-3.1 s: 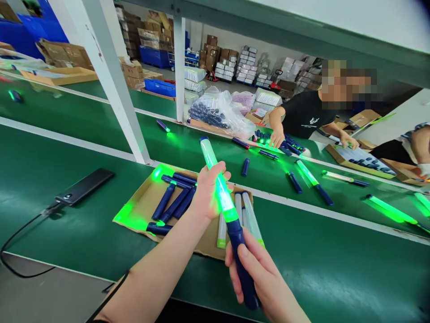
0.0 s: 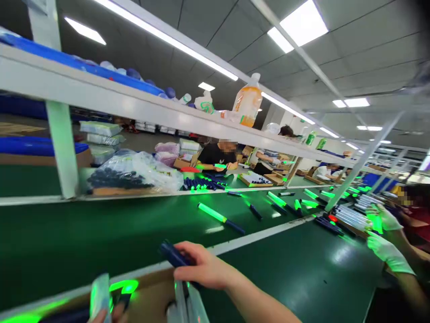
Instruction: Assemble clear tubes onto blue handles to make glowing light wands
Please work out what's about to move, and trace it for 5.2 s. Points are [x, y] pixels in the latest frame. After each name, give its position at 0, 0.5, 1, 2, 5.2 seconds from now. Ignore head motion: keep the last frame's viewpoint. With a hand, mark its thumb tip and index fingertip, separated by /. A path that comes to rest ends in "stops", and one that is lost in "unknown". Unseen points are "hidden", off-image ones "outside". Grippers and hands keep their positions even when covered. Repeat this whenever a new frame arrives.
blue wand handle: [177, 258] outside hidden hidden [277, 288]
clear tube with green collar: hidden outside outside outside [252, 283]
right hand: [171, 280]/[168, 252] outside outside outside outside/[190, 303]

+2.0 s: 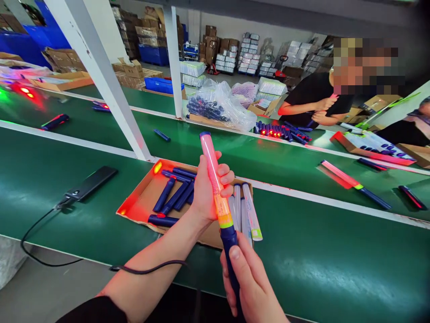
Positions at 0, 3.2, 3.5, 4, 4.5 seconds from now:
blue wand handle: [234, 267] [375, 191] stops
clear tube with green collar: [216, 179] [342, 166] stops
blue wand handle: hidden [212, 174] [231, 184] [211, 200] [211, 200]
blue wand handle: hidden [255, 222] [248, 255] [276, 255] [240, 262]
clear tube with green collar: [233, 214] [233, 214] [233, 214] [236, 227] [219, 181]
left hand: [204, 151]/[218, 155] [212, 161]/[220, 168] [230, 165]/[232, 173] [241, 220]/[234, 205] [220, 161]/[223, 167]
right hand: [232, 244]/[224, 235] [250, 209]/[244, 189] [254, 253]/[241, 223] [281, 242]/[270, 226] [242, 263]/[236, 234]

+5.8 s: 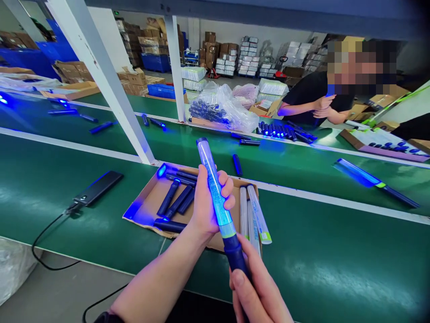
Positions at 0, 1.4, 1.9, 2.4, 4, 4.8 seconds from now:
blue wand handle: hidden hidden [270, 201] [271, 168] stops
clear tube with green collar: [216, 187] hidden [243, 157] [255, 147] stops
blue wand handle: [237, 165] [237, 165] [237, 165] [327, 168] [233, 262] [237, 274]
clear tube with green collar: [244, 212] [244, 212] [244, 212] [242, 208] [216, 188] [213, 191]
left hand: [205, 163]/[218, 172] [347, 267]/[341, 280] [251, 158]/[237, 160] [237, 212]/[237, 201] [214, 168]/[221, 169] [220, 164]/[218, 174]

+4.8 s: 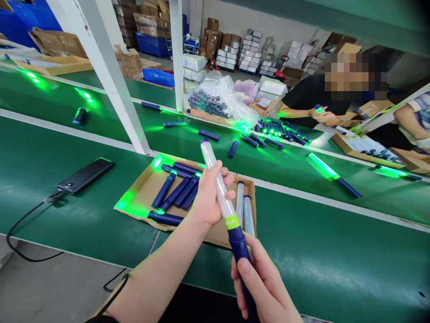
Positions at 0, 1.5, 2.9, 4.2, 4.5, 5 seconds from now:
blue wand handle: [244, 269] [250, 277] hidden hidden [408, 194] [408, 194]
clear tube with green collar: [219, 184] [234, 189] hidden hidden [371, 168] [371, 168]
blue wand handle: hidden hidden hidden [235, 142] [223, 150] [266, 198]
clear tube with green collar: [240, 205] [240, 205] [240, 205] [233, 197] [233, 192] [227, 189]
blue wand handle: hidden hidden [178, 134] [178, 134] [214, 142] [200, 193]
left hand: [224, 157]/[220, 168] [230, 161]/[234, 177] [359, 271]/[324, 256] [231, 209]/[233, 198] [229, 210]/[235, 192] [239, 171]/[231, 175]
right hand: [239, 253]/[232, 238] [249, 257]/[245, 245] unknown

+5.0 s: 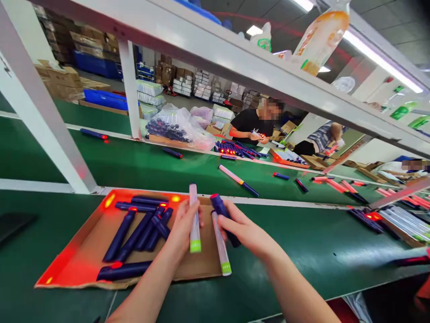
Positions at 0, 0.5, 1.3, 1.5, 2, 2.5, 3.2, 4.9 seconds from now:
blue wand handle: [225, 220] [231, 276] [237, 296] [240, 294] [248, 273] [255, 256] [284, 194] [284, 194]
clear tube with green collar: [194, 218] [203, 208] [211, 209] [217, 209] [231, 216] [245, 223] [265, 180] [265, 180]
blue wand handle: [161, 228] [161, 228] [161, 228] [161, 228] [161, 228] [161, 228] [207, 219] hidden
clear tube with green collar: [221, 244] [221, 244] [221, 244] [221, 244] [221, 244] [221, 244] [175, 238] [206, 198]
left hand: [203, 198]/[197, 202] [197, 182]/[201, 195] [208, 186]/[214, 196] [217, 184]/[222, 194] unknown
right hand: [216, 213]/[211, 209] [226, 274]/[219, 255] [234, 283]/[223, 267] [237, 282]/[230, 263] [326, 249]/[308, 237] [250, 243]/[246, 219] [201, 225]/[204, 216] unknown

